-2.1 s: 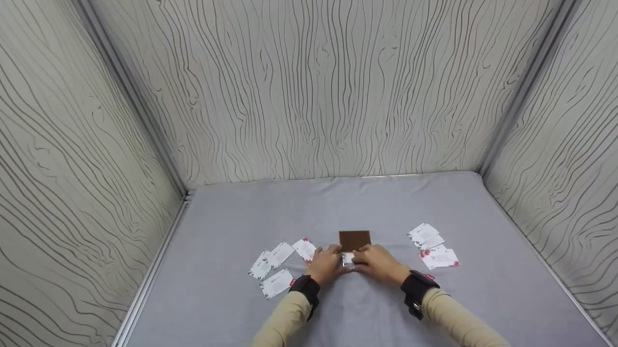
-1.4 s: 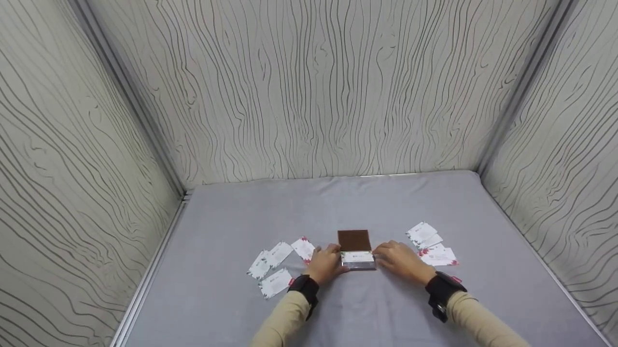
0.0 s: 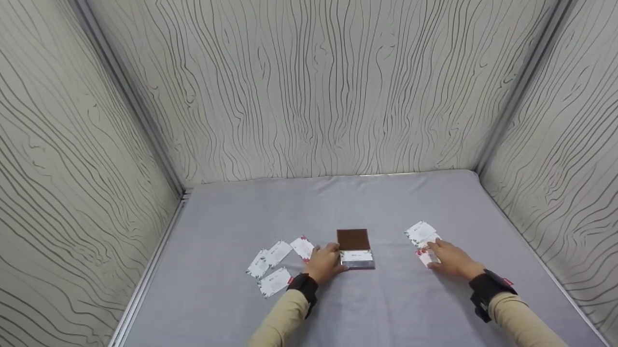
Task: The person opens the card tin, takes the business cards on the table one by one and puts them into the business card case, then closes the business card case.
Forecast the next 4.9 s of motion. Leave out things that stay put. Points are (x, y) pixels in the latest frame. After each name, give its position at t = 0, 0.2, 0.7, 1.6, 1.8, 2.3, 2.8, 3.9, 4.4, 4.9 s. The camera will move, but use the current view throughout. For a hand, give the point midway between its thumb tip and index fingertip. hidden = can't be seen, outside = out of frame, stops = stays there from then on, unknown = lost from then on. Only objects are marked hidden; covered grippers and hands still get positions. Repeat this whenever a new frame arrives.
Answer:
white business card with red flowers: (430, 256) (431, 257) (431, 259) (431, 264) (430, 263) (421, 257) (398, 248) (362, 244) (357, 249) (353, 252)
right hand: (436, 263) (439, 265) (442, 268) (440, 268) (436, 263) (428, 255) (407, 248) (377, 249) (370, 253) (364, 254)

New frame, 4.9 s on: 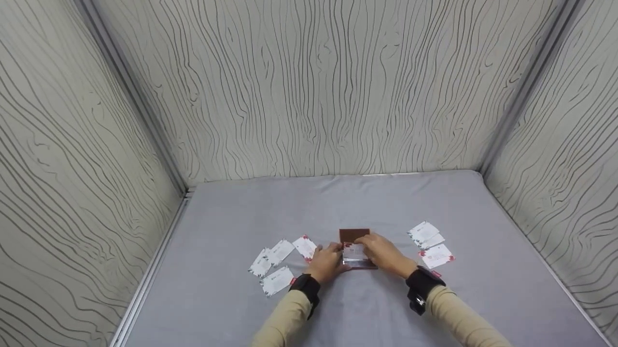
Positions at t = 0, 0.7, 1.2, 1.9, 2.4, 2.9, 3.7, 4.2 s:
right hand: (367, 254) (363, 264) (363, 265) (366, 269) (376, 263) (397, 260) (428, 264) (435, 264)

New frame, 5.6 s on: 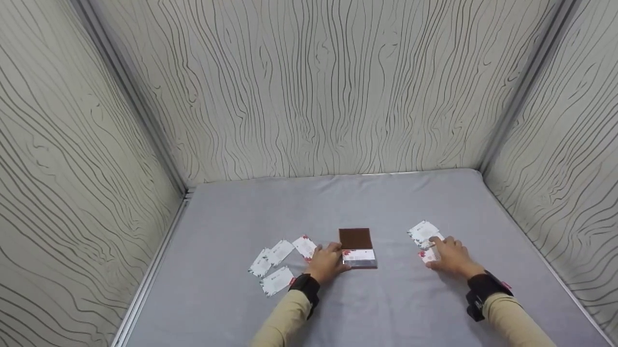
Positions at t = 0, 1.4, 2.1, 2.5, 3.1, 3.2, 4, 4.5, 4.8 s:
white business card with red flowers: (429, 255) (431, 258) (423, 254) (410, 248) (390, 243) (387, 243) (361, 244) (358, 248) (358, 250)
right hand: (436, 262) (439, 256) (433, 249) (422, 244) (406, 242) (403, 242) (378, 246) (373, 249) (372, 251)

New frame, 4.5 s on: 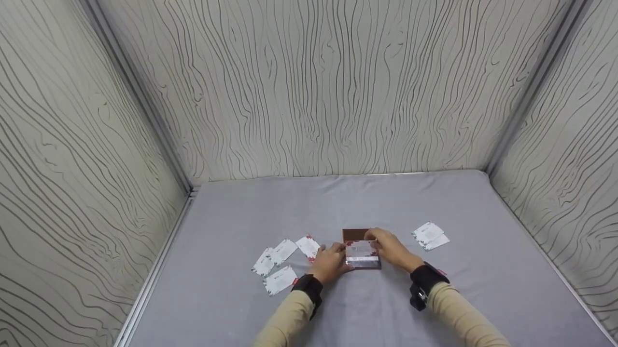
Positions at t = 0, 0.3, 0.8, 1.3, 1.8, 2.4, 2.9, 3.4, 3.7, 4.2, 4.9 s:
right hand: (377, 250) (375, 251) (375, 256) (374, 259) (375, 259) (378, 255) (395, 250) (414, 242) (422, 241) (432, 241) (434, 243)

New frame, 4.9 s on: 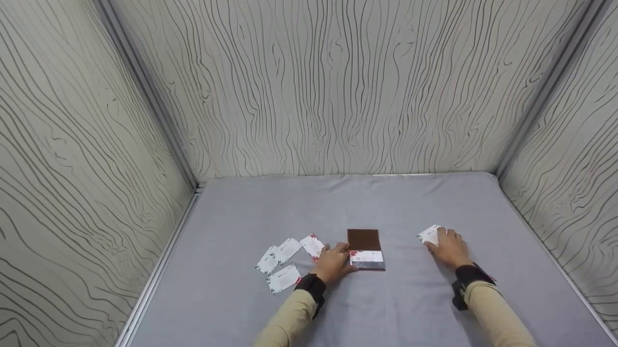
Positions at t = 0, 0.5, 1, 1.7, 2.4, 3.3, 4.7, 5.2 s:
white business card with green leaves: (429, 234) (431, 236) (432, 235) (427, 237) (417, 234) (389, 233) (365, 247) (364, 250)
right hand: (440, 246) (441, 246) (443, 246) (443, 236) (429, 230) (402, 234) (379, 249) (378, 252)

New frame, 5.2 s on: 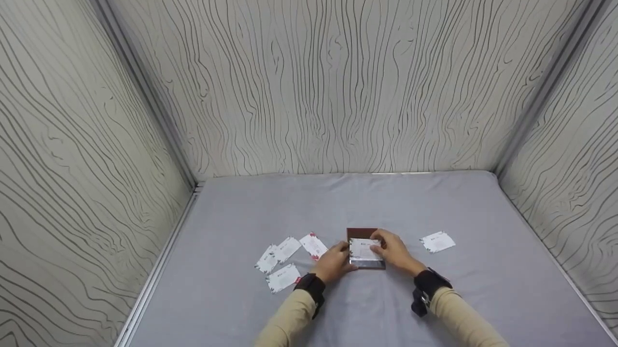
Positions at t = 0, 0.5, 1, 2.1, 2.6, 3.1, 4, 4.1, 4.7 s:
right hand: (378, 251) (378, 258) (378, 261) (392, 251) (414, 247) (431, 246) (440, 248) (441, 248) (442, 243)

